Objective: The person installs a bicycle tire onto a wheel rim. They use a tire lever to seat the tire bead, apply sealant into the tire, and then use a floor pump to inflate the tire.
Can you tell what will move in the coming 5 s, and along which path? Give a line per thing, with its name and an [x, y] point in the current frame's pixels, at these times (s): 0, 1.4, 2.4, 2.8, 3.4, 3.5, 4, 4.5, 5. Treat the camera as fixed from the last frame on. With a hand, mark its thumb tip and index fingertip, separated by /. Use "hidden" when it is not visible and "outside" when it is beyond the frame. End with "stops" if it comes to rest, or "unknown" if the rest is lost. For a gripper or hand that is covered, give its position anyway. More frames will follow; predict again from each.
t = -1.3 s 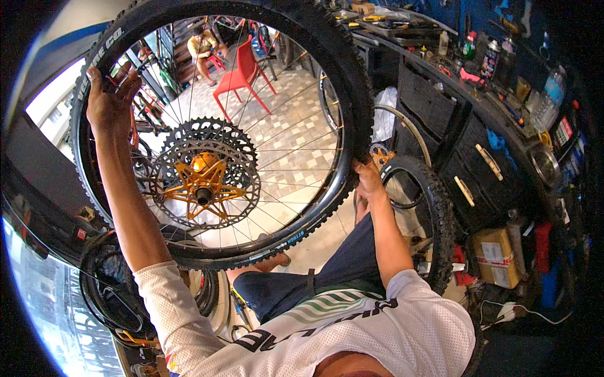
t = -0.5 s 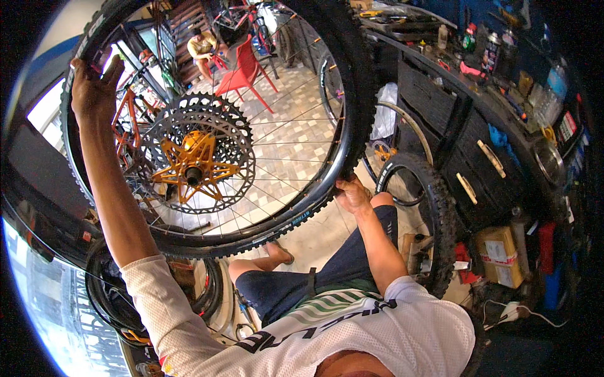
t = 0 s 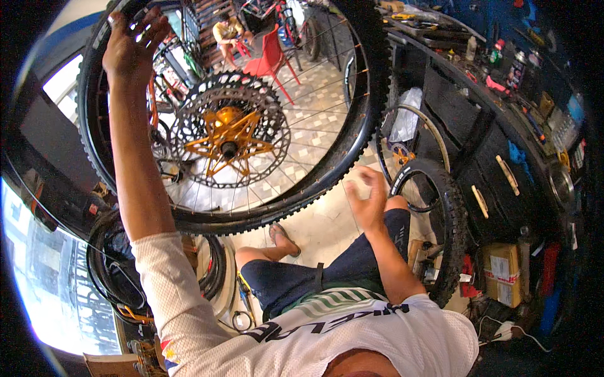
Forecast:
bicycle wheel with gold hub and knobby black tire: [231, 108] [259, 79] [270, 89] [302, 130] [305, 191] [303, 193] [302, 188] [298, 191] [300, 195]
pink tire lever: [494, 85] [494, 85] [494, 85] [494, 85] [494, 85] [494, 85] [490, 87] [466, 38] [305, 197]
left hand: [117, 15]/[139, 4] [178, 172]/[188, 169] [204, 170]/[200, 160] [273, 193]/[256, 186] [278, 183]/[268, 183] [275, 182]/[264, 184] [282, 169]/[272, 172] [289, 165]/[277, 170] [294, 165]/[285, 169]
right hand: [344, 186]/[367, 160] [289, 137]/[304, 118] [303, 126]/[306, 129] [307, 149]/[300, 165] [326, 167]/[327, 169] [386, 103]/[384, 101] [494, 92]/[492, 84] [462, 39]/[463, 34] [309, 194]/[309, 190]

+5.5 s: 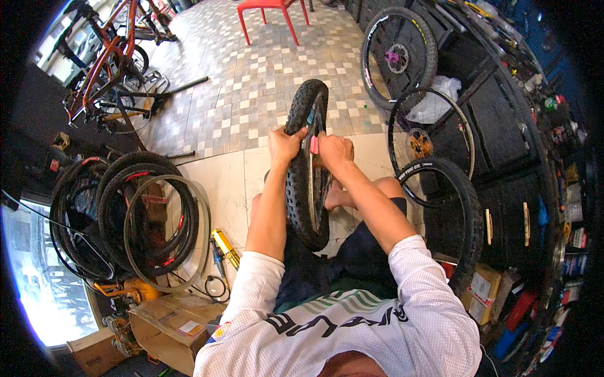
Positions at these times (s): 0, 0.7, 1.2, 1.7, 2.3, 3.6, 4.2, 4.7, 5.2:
bicycle wheel with gold hub and knobby black tire: [308, 166] [305, 152] [296, 154] [298, 174] [306, 170] [293, 167] [298, 168] [298, 168] [304, 159]
pink tire lever: [316, 145] [313, 101] [297, 105] [295, 148] [320, 134] [284, 121] [303, 154] [288, 155] [325, 130]
left hand: [305, 131]/[296, 131] [300, 123]/[295, 128] [286, 140]/[280, 145] [291, 112]/[256, 122] [298, 107]/[284, 118] [269, 112]/[258, 122] [294, 105]/[273, 108] [290, 107]/[273, 116] [306, 147]/[274, 142]
right hand: [325, 145]/[326, 142] [319, 109]/[323, 107] [304, 111]/[307, 110] [300, 152]/[305, 147] [310, 134]/[313, 131] [291, 125]/[292, 125] [291, 154]/[293, 148] [294, 157]/[294, 148] [317, 132]/[319, 126]

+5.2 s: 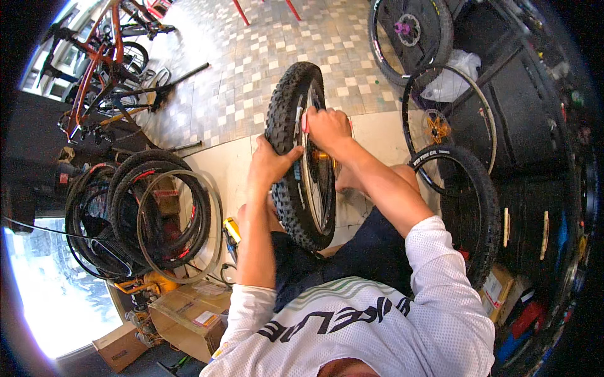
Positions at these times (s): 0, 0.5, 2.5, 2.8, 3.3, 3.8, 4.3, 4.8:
bicycle wheel with gold hub and knobby black tire: [301, 157] [304, 140] [300, 118] [295, 125] [287, 134] [285, 145] stops
pink tire lever: [323, 123] [314, 90] [323, 69] [299, 66] [288, 80] [275, 96] [271, 94] [294, 78]
left hand: [301, 145]/[268, 140] [301, 102]/[287, 111] [284, 107]/[263, 114] [276, 137]/[262, 145] [270, 145]/[259, 152] [266, 101]/[229, 103] [251, 102]/[242, 121] [260, 96]/[257, 111]
right hand: [315, 125]/[317, 117] [318, 88]/[320, 91] [322, 80]/[323, 77] [302, 74]/[300, 72] [284, 83]/[282, 83] [278, 104]/[278, 100] [286, 88]/[280, 82] [329, 61]/[320, 75]

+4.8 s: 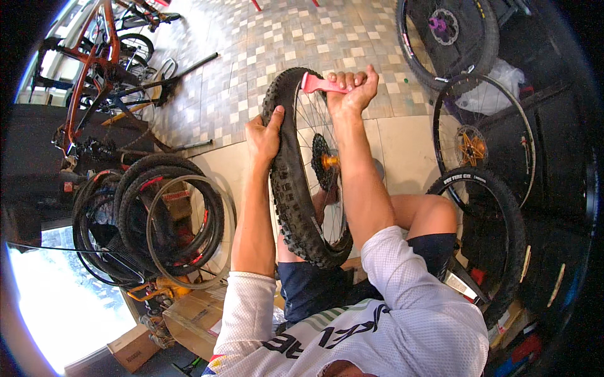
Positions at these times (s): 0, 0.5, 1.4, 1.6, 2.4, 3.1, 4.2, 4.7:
bicycle wheel with gold hub and knobby black tire: [310, 168] [311, 170] [307, 168] [306, 167] [303, 171] [301, 171] [317, 154] [318, 161]
pink tire lever: [325, 85] [311, 85] [315, 101] [300, 101] [292, 130] [291, 131] [309, 82] [318, 84]
left hand: [282, 107]/[278, 123] [284, 106]/[280, 122] [280, 103]/[272, 119] [279, 102]/[271, 118] [269, 116]/[261, 128] [267, 111]/[264, 129] [315, 193]/[291, 186] [317, 203]/[297, 185]
right hand: [369, 66]/[358, 83] [337, 48]/[338, 64] [345, 80]/[333, 95] [332, 76]/[327, 96] [320, 103]/[319, 123] [317, 101]/[318, 123] [341, 59]/[332, 72] [300, 87]/[301, 81]

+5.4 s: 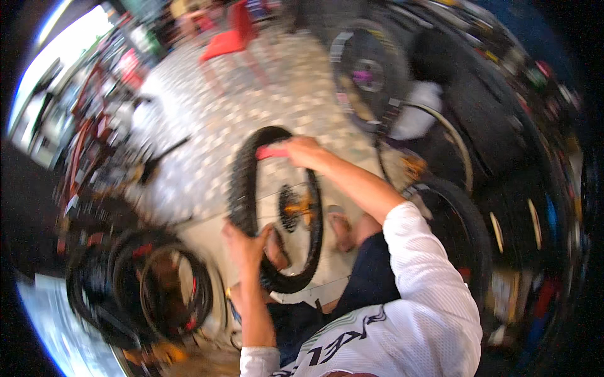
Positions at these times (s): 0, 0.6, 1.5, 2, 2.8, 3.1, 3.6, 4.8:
bicycle wheel with gold hub and knobby black tire: [276, 209] [299, 224] [284, 226] [274, 222] [261, 216] [260, 214] [256, 210] [250, 204]
pink tire lever: [275, 152] [299, 146] [290, 145] [271, 154] [269, 159] [270, 159] [272, 160] [266, 161]
black tire lever: hidden hidden hidden [271, 195] [254, 203] [252, 202] [250, 203] [243, 200]
left hand: [262, 231]/[223, 221] [271, 217]/[246, 190] [258, 211]/[246, 209] [241, 214]/[234, 214] [232, 212]/[225, 216] [232, 211]/[226, 215] [232, 211]/[227, 213] [225, 209]/[222, 211]
right hand: [290, 159]/[286, 150] [548, 123]/[550, 119] [521, 91]/[512, 86] [286, 202]/[280, 195] [256, 207]/[257, 202] [251, 207]/[253, 202] [246, 207]/[249, 200] [241, 203]/[241, 193]

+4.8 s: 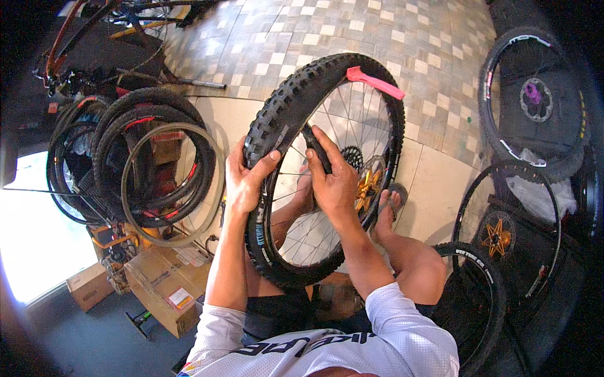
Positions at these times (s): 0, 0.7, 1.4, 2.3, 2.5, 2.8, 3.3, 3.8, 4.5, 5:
bicycle wheel with gold hub and knobby black tire: [325, 171] [306, 148] [301, 134] [333, 240] [331, 238] [346, 236] [394, 239] [375, 238] [366, 245] [341, 219]
pink tire lever: [376, 83] [390, 95] [397, 99] [411, 99] [438, 173] stops
black tire lever: [316, 148] [313, 141] [310, 137] hidden hidden [520, 280] hidden hidden hidden hidden
left hand: [277, 155]/[270, 146] [268, 157]/[262, 146] [268, 154]/[261, 140] [342, 208]/[311, 186] [334, 205]/[290, 169] [346, 188]/[315, 152] [389, 208]/[405, 159] [336, 219]/[351, 157] [324, 199]/[362, 193] [284, 161]/[322, 139]
right hand: [310, 153]/[320, 131] [307, 148]/[310, 124] [305, 141]/[305, 120] unknown

